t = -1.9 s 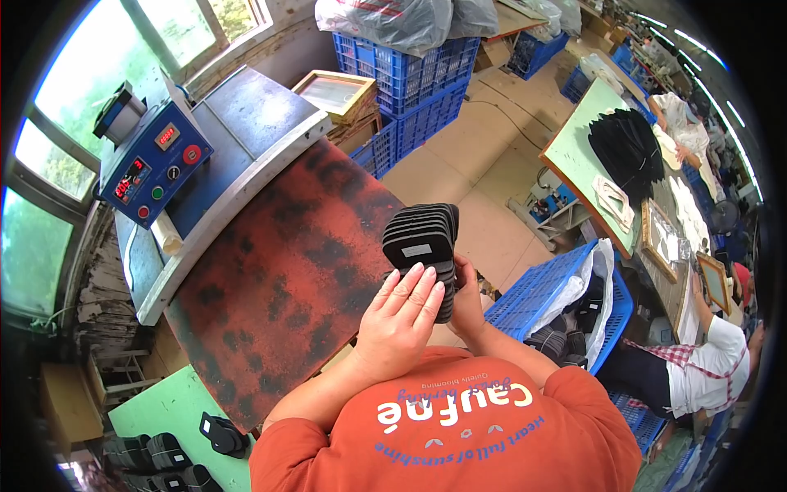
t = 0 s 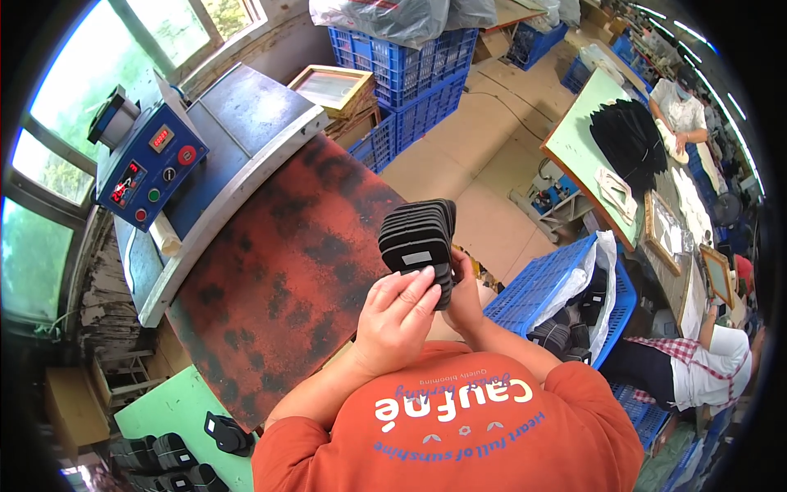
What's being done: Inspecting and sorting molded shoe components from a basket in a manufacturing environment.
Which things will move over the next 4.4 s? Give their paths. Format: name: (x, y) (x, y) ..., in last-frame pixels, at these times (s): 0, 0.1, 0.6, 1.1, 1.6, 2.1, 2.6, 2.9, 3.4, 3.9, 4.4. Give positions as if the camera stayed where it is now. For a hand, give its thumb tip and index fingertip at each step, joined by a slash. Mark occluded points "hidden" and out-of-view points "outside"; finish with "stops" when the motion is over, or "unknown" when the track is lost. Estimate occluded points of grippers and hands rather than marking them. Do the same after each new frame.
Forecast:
banded stack of black shoe pieces: (418, 246) (421, 247) (419, 246) (418, 249) (418, 249) (387, 261) (418, 268) (441, 274) (495, 287) (540, 334) (632, 357)
left hand: (425, 312)/(436, 293) (425, 309)/(424, 287) (414, 310)/(431, 291) (418, 315)/(429, 307) (417, 315)/(422, 314) (387, 286)/(380, 250) (390, 278)/(372, 240) (427, 318)/(429, 302) (482, 318)/(483, 312) (519, 313)/(530, 301) (570, 314)/(563, 320)
right hand: (420, 282)/(443, 248) (421, 288)/(446, 247) (422, 281)/(444, 248) (423, 275)/(438, 248) (434, 265)/(438, 248) (401, 300)/(415, 251) (425, 264)/(417, 235) (458, 264)/(434, 256) (507, 277)/(482, 266) (562, 350)/(545, 314) (620, 388)/(620, 345)

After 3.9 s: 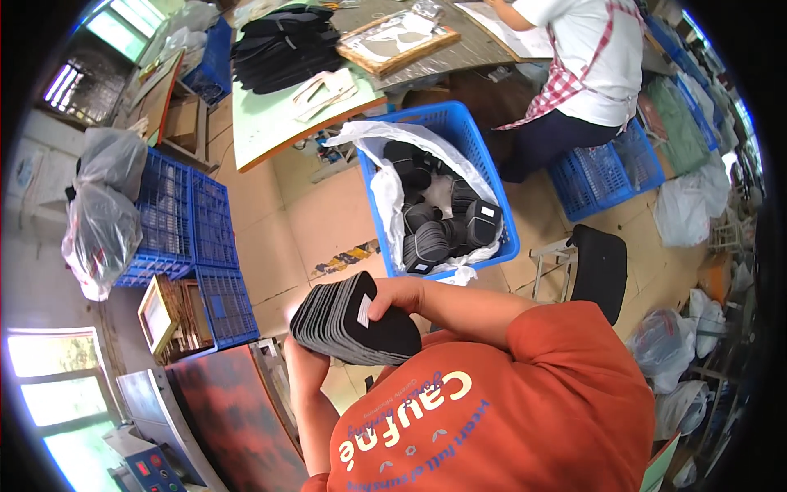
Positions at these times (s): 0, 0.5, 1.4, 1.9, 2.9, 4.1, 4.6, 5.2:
banded stack of black shoe pieces: (354, 322) (473, 198) (438, 192) (430, 176) (443, 204) (444, 186) (441, 174) (441, 174)
banded stack of black shoe pieces: hidden hidden hidden (407, 194) (406, 212) (398, 173) (420, 173) (444, 208)
left hand: (324, 332)/(322, 312) (368, 262)/(372, 271) (401, 258)/(412, 250) (400, 174)/(391, 173) (407, 230)/(389, 212) (397, 191)/(378, 180) (399, 178)/(402, 167) (446, 235)/(450, 180)
right hand: (370, 322)/(333, 312) (498, 242)/(434, 219) (454, 223)/(454, 183) (428, 200)/(436, 170) (429, 211)/(428, 195) (431, 210)/(427, 200) (419, 207)/(436, 179) (438, 220)/(464, 199)

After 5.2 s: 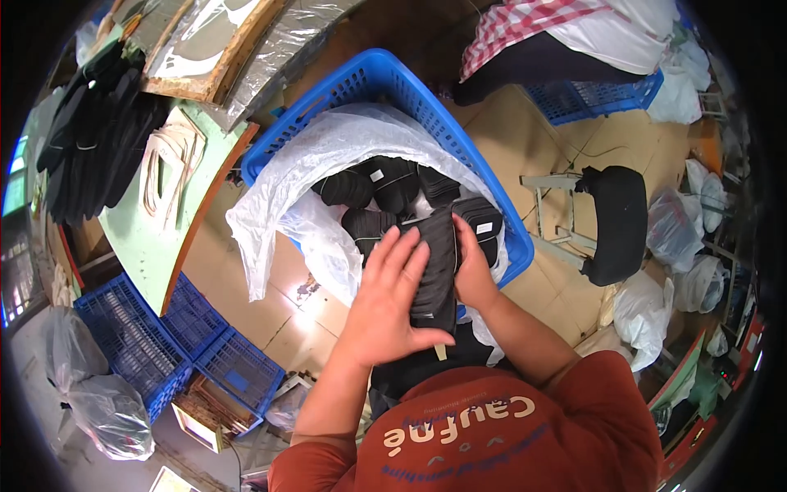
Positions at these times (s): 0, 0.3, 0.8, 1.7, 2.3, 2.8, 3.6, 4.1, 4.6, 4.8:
banded stack of black shoe pieces: (428, 271) (425, 270) (421, 264) (421, 325) (440, 324) (438, 348) (436, 326) (434, 322) (438, 324) (440, 332)
left hand: (449, 339)/(426, 245) (459, 351)/(436, 269) (410, 368)/(355, 279) (384, 364)/(363, 243) (440, 380)/(448, 371) (457, 408)/(460, 388) (444, 400)/(464, 394) (442, 398)/(464, 391) (445, 398)/(466, 393) (450, 409)/(469, 396)
right hand: (421, 271)/(444, 214) (429, 268)/(437, 232) (441, 259)/(478, 220) (461, 336)/(452, 236) (457, 307)/(468, 268) (447, 329)/(463, 295) (446, 315)/(459, 282) (443, 318)/(453, 273) (447, 319)/(459, 272) (448, 322)/(461, 275)

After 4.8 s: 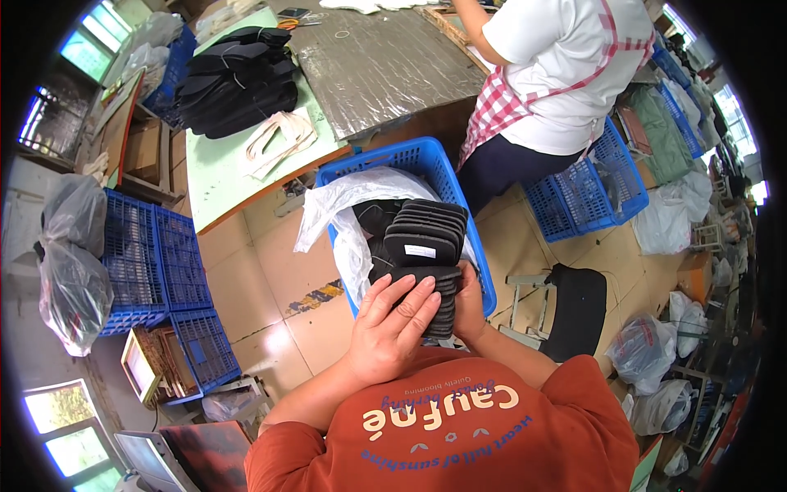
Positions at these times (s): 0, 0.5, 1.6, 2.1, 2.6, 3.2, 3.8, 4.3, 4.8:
banded stack of black shoe pieces: (424, 260) (420, 263) (413, 263) (411, 266) (396, 273) (384, 282) (414, 255) (419, 248) (425, 245)
banded stack of black shoe pieces: (371, 215) (371, 215) (371, 215) (371, 215) (371, 215) (371, 215) (371, 215) (390, 225) (389, 218)
left hand: (415, 326)/(433, 298) (416, 328)/(435, 305) (414, 318)/(433, 303) (414, 312)/(432, 301) (406, 312)/(419, 300) (383, 303)/(396, 297) (374, 237)/(366, 227) (370, 213)/(380, 218) (359, 212)/(360, 221)
right hand: (424, 293)/(441, 265) (423, 287)/(437, 269) (421, 292)/(430, 269) (421, 294)/(428, 273) (412, 303)/(417, 283) (397, 308)/(403, 297) (420, 268)/(430, 252) (418, 254)/(432, 238) (377, 233)/(397, 214)

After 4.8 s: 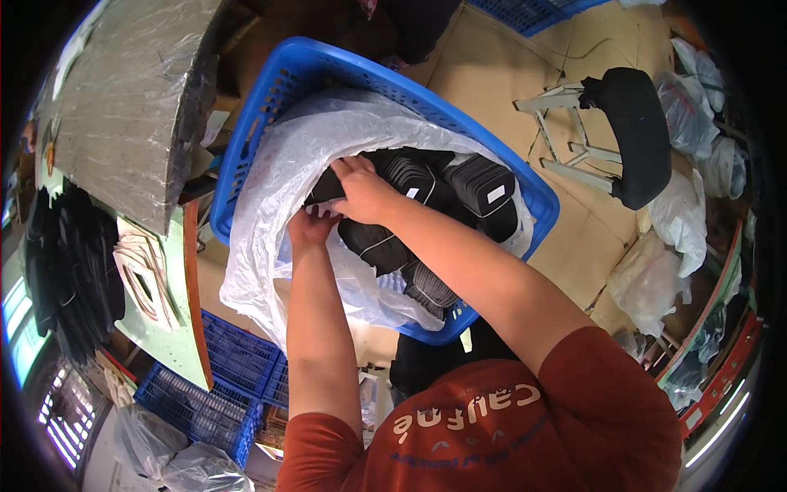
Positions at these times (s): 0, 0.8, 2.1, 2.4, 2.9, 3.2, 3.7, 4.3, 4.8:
banded stack of black shoe pieces: (332, 187) (387, 297) (476, 462) (491, 482) outside outside outside outside outside
left hand: (297, 191)/(308, 192) (291, 298)/(285, 259) (494, 402)/(491, 412) (507, 415)/(520, 441) (519, 431)/(543, 451) (519, 439)/(545, 450) (509, 444)/(535, 451) (494, 428)/(527, 432) (498, 409)/(521, 403)
right hand: (337, 209)/(338, 162) (422, 288)/(399, 222) (472, 285)/(475, 236) (478, 282)/(474, 231) (496, 299)/(485, 245) (514, 303)/(496, 269) (504, 320)/(486, 280) (479, 385)/(495, 322) (491, 307)/(467, 288)

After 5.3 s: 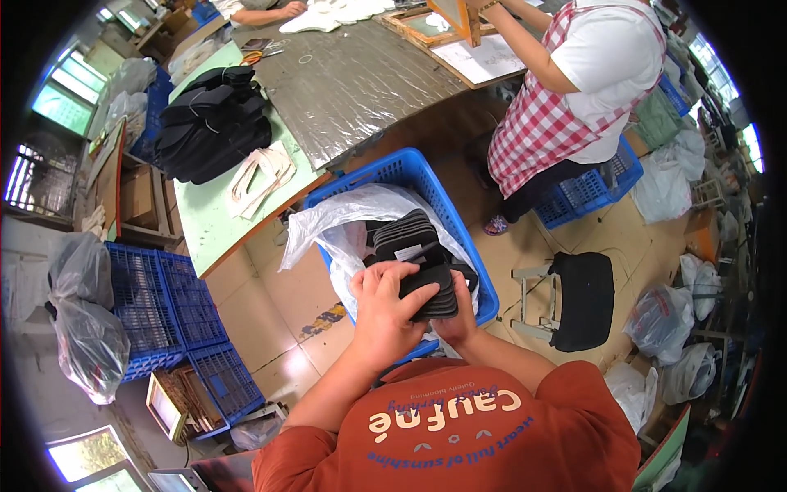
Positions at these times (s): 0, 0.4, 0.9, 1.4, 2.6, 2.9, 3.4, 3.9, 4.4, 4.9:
banded stack of black shoe pieces: (414, 261) (415, 263) (409, 272) (392, 270) (387, 281) (389, 283) (382, 261) (392, 245) (392, 245) hidden
banded stack of black shoe pieces: hidden hidden hidden hidden hidden hidden (345, 244) (350, 270) (386, 306) (403, 313)
left hand: (418, 318)/(434, 291) (421, 320)/(438, 305) (412, 321)/(426, 310) (397, 321)/(406, 313) (384, 229)/(381, 225) (384, 233)/(378, 222) (344, 228)/(341, 214) (336, 283)/(346, 267) (373, 370)/(366, 277) unknown
right hand: (444, 277)/(432, 270) (437, 283)/(427, 273) (436, 282)/(416, 278) (411, 289)/(403, 285) (394, 302)/(418, 290) (393, 312)/(420, 291) (379, 273)/(406, 259) (351, 311)/(373, 267) (391, 326)/(413, 273) (407, 329)/(422, 288)

